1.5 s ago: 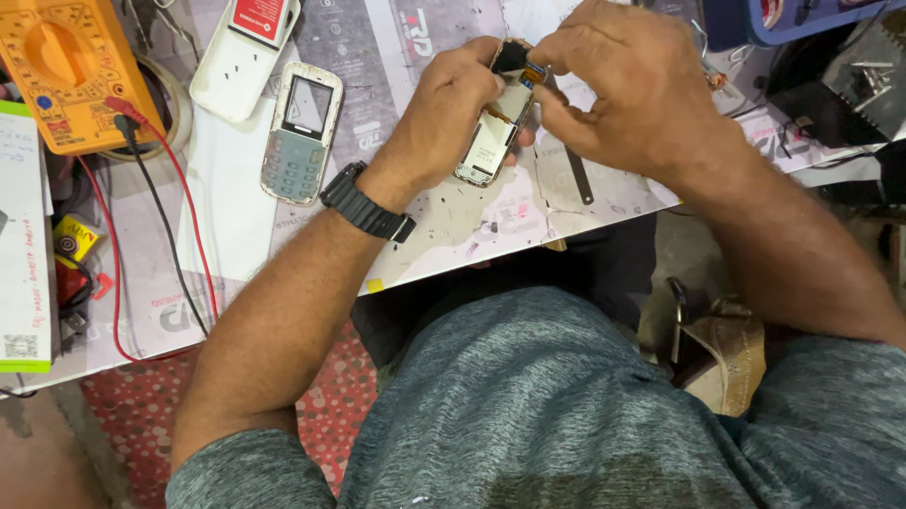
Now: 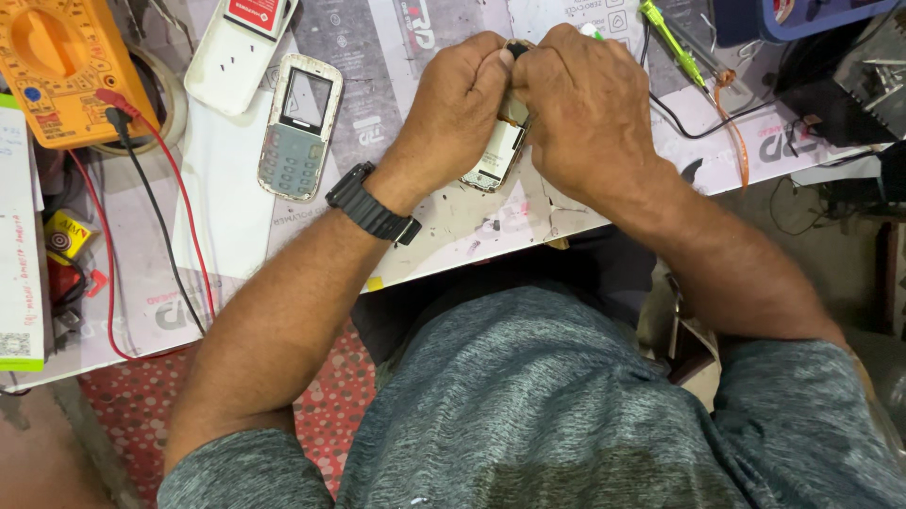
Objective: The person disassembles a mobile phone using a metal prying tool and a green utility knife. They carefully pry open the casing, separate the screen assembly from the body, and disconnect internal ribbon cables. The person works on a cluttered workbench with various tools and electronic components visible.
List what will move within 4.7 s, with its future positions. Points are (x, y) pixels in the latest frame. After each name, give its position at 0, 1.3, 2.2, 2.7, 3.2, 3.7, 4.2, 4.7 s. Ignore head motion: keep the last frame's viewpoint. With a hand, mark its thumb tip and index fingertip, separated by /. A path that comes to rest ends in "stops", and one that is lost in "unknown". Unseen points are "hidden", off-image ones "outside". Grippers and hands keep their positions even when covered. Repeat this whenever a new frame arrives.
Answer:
opened phone body with exposed circuit board: (505, 117) (522, 96) (529, 104) (535, 108) (532, 109) (533, 111) (532, 116) (534, 126)
left hand: (504, 52)/(522, 76) (504, 54)/(528, 49) (510, 64)/(510, 75) (515, 67)/(514, 79) (516, 67)/(509, 82) (512, 67)/(516, 83) (515, 73)/(519, 84) (518, 77)/(526, 95)
right hand: (528, 84)/(534, 87) (541, 88)/(560, 58) (534, 96)/(549, 75) (532, 87)/(544, 89) (548, 99)/(559, 72) (549, 79)/(543, 76) (555, 87)/(547, 82) (547, 90)/(546, 87)

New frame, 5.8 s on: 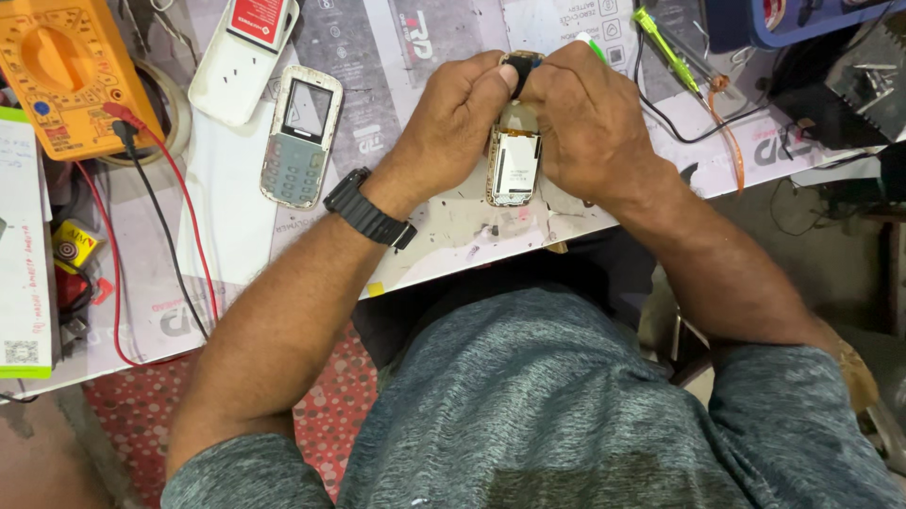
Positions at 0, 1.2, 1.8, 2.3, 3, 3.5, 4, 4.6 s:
opened phone body with exposed circuit board: (517, 129) (514, 123) (527, 100) (530, 91) (515, 101) (499, 129) (504, 127) (505, 66)
left hand: (506, 72)/(527, 100) (507, 82)/(526, 94) (517, 78)/(517, 74) (529, 88)/(537, 62) (504, 99)/(495, 51) (483, 140)/(491, 128) (485, 144)/(500, 145) (479, 110)/(486, 104)
right hand: (531, 93)/(533, 86) (536, 108)/(537, 104) (554, 99)/(558, 106) (540, 81)/(544, 92) (530, 87)/(543, 87) (509, 147)/(521, 131) (508, 146)/(519, 140) (504, 115)/(506, 92)

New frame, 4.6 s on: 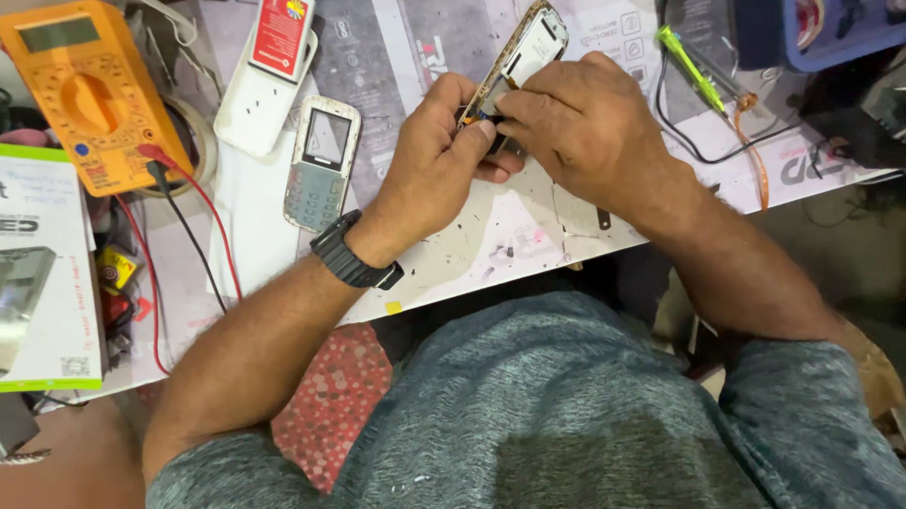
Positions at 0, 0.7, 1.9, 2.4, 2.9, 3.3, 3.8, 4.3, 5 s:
opened phone body with exposed circuit board: (512, 76) (517, 88) (508, 105) (494, 110) (497, 100) stops
left hand: (486, 119)/(493, 113) (491, 122)/(496, 128) (479, 130)/(491, 133) (483, 150)/(501, 109) (486, 136)/(500, 106) (489, 134)/(500, 108) (491, 132)/(496, 106) (491, 133)/(496, 108) (488, 128)/(486, 119)
right hand: (511, 125)/(512, 104) (505, 121)/(515, 112) (508, 123)/(516, 123) (491, 142)/(502, 131) (500, 124)/(511, 127) (508, 114)/(517, 120) (509, 143)/(505, 108) (502, 116)/(510, 116) (502, 115)/(511, 119)

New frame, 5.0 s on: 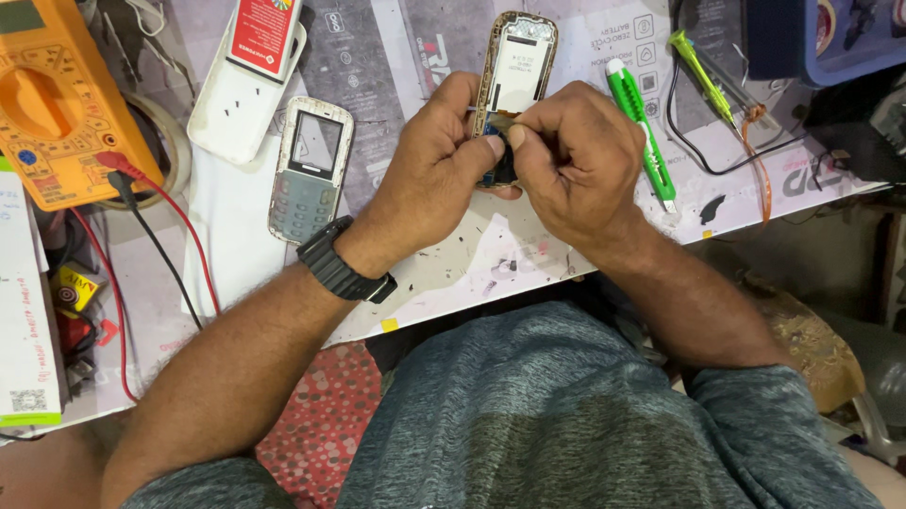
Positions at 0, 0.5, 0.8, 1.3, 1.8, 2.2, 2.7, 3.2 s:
right hand: (516, 123)/(527, 129) (521, 119)/(533, 126) (525, 118)/(535, 125) (526, 123)/(535, 132) (527, 133)/(535, 138) (524, 151)/(533, 127) (520, 134)/(530, 137) (514, 131)/(530, 140)

